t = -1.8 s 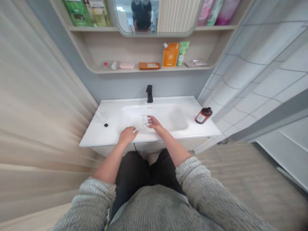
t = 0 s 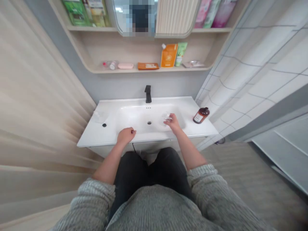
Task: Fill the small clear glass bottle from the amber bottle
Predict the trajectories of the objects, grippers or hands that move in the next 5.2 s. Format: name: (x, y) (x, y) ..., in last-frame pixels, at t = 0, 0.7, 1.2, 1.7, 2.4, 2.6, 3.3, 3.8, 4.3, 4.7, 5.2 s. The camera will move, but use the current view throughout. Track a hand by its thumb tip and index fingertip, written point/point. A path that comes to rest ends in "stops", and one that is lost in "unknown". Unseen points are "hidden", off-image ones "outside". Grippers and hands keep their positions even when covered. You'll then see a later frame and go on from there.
amber bottle with white label: (201, 116) (201, 116) (201, 116) (201, 116) (201, 116) (196, 116) (178, 117) (152, 123) stops
small clear glass bottle: (167, 119) (135, 129) (90, 130) stops
black screw cap: (104, 125) (104, 125) (104, 125) (104, 125) (104, 125) (104, 125) (104, 125) (119, 121) (135, 116) (149, 112) (151, 117)
translucent white bottle top: (166, 116) (134, 124) (83, 128) stops
left hand: (135, 131)/(134, 133) (135, 134)/(129, 123) (98, 131)/(81, 129) (101, 130)/(94, 128) (126, 127)/(125, 132) (127, 127)/(125, 132) (125, 128)/(124, 126) (106, 124)/(107, 122) (112, 126)/(113, 126) (150, 115)/(148, 111) (153, 119)/(152, 115)
right hand: (164, 121)/(168, 116) (138, 135)/(138, 121) (157, 126)/(156, 125) (156, 127)/(156, 126) (195, 119)/(207, 118) unknown

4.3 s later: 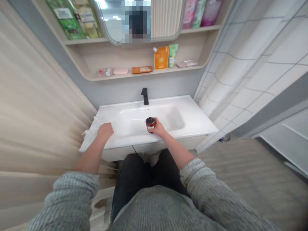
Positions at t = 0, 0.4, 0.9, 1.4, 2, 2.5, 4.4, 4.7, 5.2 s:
amber bottle with white label: (151, 125) (151, 125) (151, 125) (152, 125) (152, 125) (151, 125) (201, 116) stops
black screw cap: (132, 119) (146, 114) (149, 119) (150, 118) (152, 120) (152, 120) (206, 110) stops
left hand: (112, 130)/(113, 129) (147, 117)/(145, 113) (151, 120)/(150, 117) (153, 119)/(149, 120) (153, 122)/(153, 120) (150, 121)/(150, 123) (132, 132)/(130, 135) stops
right hand: (148, 130)/(151, 120) (148, 130)/(151, 120) (148, 130)/(151, 121) (148, 130)/(150, 121) (148, 130)/(150, 121) (147, 130)/(150, 121) (195, 117)/(204, 113) stops

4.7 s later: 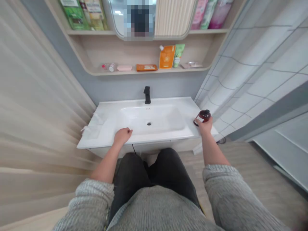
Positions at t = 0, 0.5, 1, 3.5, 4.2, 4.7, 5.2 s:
amber bottle with white label: (202, 118) (202, 118) (202, 118) (221, 129) (252, 142) (193, 130) (106, 131)
small clear glass bottle: (92, 132) (92, 132) (92, 132) (142, 114) (198, 119) (200, 121) (200, 121)
black screw cap: (207, 112) (207, 112) (207, 112) (231, 122) (266, 137) (199, 124) (103, 127)
translucent white bottle top: (85, 128) (85, 128) (85, 128) (140, 111) (199, 117) hidden hidden
left hand: (132, 130)/(130, 133) (131, 131)/(130, 133) (130, 131)/(130, 133) (146, 119)/(139, 112) (196, 126)/(193, 113) (180, 144)/(181, 130) (116, 135)/(106, 130)
right hand: (195, 119)/(204, 117) (195, 120)/(204, 116) (195, 120)/(205, 116) (210, 131)/(221, 123) (235, 144)/(245, 139) (185, 137)/(190, 124) (143, 134)/(143, 127)

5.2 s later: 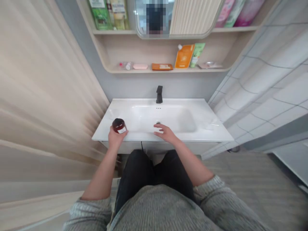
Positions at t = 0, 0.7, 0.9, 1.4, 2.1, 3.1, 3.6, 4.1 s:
amber bottle with white label: (119, 126) (111, 124) (108, 124) stops
small clear glass bottle: (215, 124) (215, 124) (217, 125) (182, 130) (162, 140) (164, 147) stops
black screw cap: (117, 122) (106, 119) (103, 118) stops
translucent white bottle top: hidden hidden hidden (184, 126) (159, 135) (156, 140) (159, 141) (154, 135)
right hand: (154, 132)/(154, 126) (200, 125)/(204, 126) (208, 124)/(223, 123) (179, 134)/(184, 125) (158, 148)/(158, 133) (158, 155)/(156, 137) (159, 154)/(158, 137) (160, 152)/(160, 135)

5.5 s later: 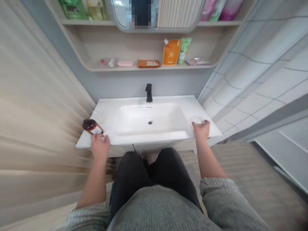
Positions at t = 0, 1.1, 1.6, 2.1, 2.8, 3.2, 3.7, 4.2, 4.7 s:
amber bottle with white label: (93, 127) hidden (114, 134) (147, 151) (151, 153) (152, 150) (152, 151) (151, 152) (143, 151)
black screw cap: (86, 123) hidden (109, 128) (150, 148) (152, 151) (154, 150) (153, 151) (153, 151) (180, 132)
right hand: (193, 122)/(203, 121) (202, 138)/(210, 135) (169, 130)/(168, 130) (141, 145)/(154, 145) (146, 151)/(156, 148) (149, 150)/(148, 144) (149, 152)/(148, 149) (153, 151)/(149, 151) (174, 133)/(180, 129)

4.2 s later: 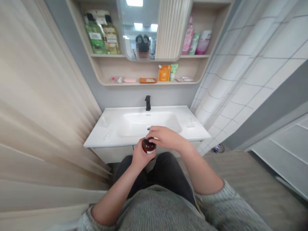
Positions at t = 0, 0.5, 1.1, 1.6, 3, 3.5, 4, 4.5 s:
amber bottle with white label: (149, 146) (142, 145) (118, 147) (115, 146) (135, 129) (140, 122) (142, 125) (143, 126)
small clear glass bottle: (191, 124) (191, 124) (191, 124) (191, 124) (155, 123) (151, 128) stops
black screw cap: (150, 139) (174, 132) (116, 134) (112, 136) stops
left hand: (155, 150)/(149, 140) (149, 150)/(141, 140) (124, 151)/(117, 140) (123, 149)/(114, 139) (141, 131)/(134, 125) (144, 126)/(139, 119) (143, 129)/(141, 121) (143, 129)/(143, 122)
right hand: (150, 140)/(147, 140) (168, 132)/(174, 131) (115, 137)/(114, 134) (115, 140)/(113, 133) (153, 128)/(156, 120) (148, 133)/(151, 125) stops

